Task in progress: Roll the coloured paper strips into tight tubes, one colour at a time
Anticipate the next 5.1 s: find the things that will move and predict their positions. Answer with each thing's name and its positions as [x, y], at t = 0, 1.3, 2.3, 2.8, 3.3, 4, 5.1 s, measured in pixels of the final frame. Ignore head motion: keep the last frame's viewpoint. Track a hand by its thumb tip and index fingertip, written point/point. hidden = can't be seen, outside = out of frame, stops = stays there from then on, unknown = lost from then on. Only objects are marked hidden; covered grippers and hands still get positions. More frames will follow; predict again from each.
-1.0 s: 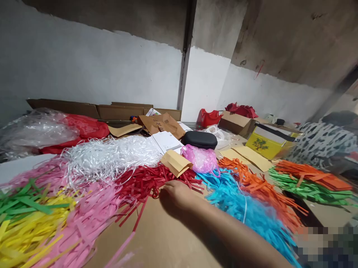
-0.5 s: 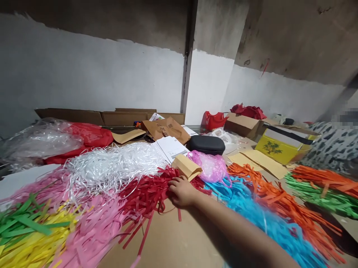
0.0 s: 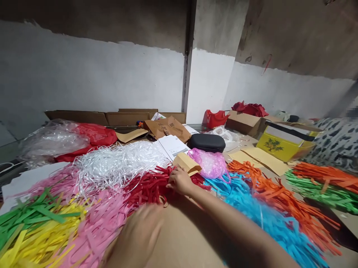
red fringed paper sheet: [157, 185] outside outside outside outside outside [187, 265]
right hand: [167, 186]/[170, 184] outside/[148, 261] outside outside [198, 261]/outside outside [196, 267]/[201, 255]

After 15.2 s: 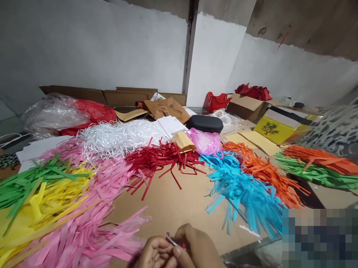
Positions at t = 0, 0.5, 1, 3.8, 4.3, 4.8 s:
pink fringed paper sheet: hidden hidden [92, 220] [175, 215] [176, 211] [177, 209]

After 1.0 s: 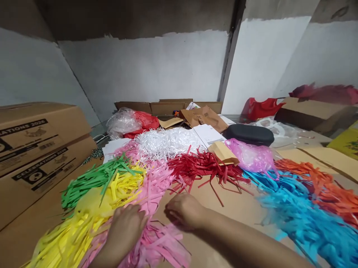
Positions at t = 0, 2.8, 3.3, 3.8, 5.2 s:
pink fringed paper sheet: [148, 208] [220, 231] [219, 226] [220, 224] [220, 219]
right hand: [167, 212]/[169, 215] [236, 251]/[231, 243] [229, 224]/[235, 228] [235, 220]/[238, 218] [232, 217]/[235, 219]

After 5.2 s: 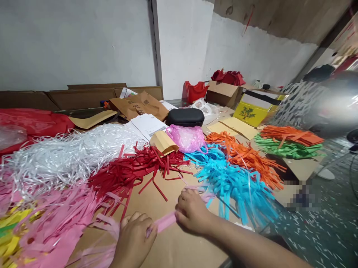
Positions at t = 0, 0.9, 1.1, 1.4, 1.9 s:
pink fringed paper sheet: [166, 222] [165, 230] [167, 228] stops
left hand: [153, 223]/[151, 235] [147, 240]/[157, 236] [149, 239]/[156, 239] [152, 233]/[152, 238] [160, 235]/[165, 232]
right hand: [177, 212]/[179, 212] [175, 225]/[175, 225] [177, 226]/[180, 223] [179, 220]/[183, 219] [178, 222]/[176, 223]

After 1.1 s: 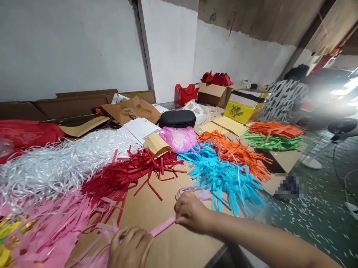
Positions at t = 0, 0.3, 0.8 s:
left hand: [145, 239]/[152, 238] [148, 233]/[149, 238] [156, 234]/[161, 231]

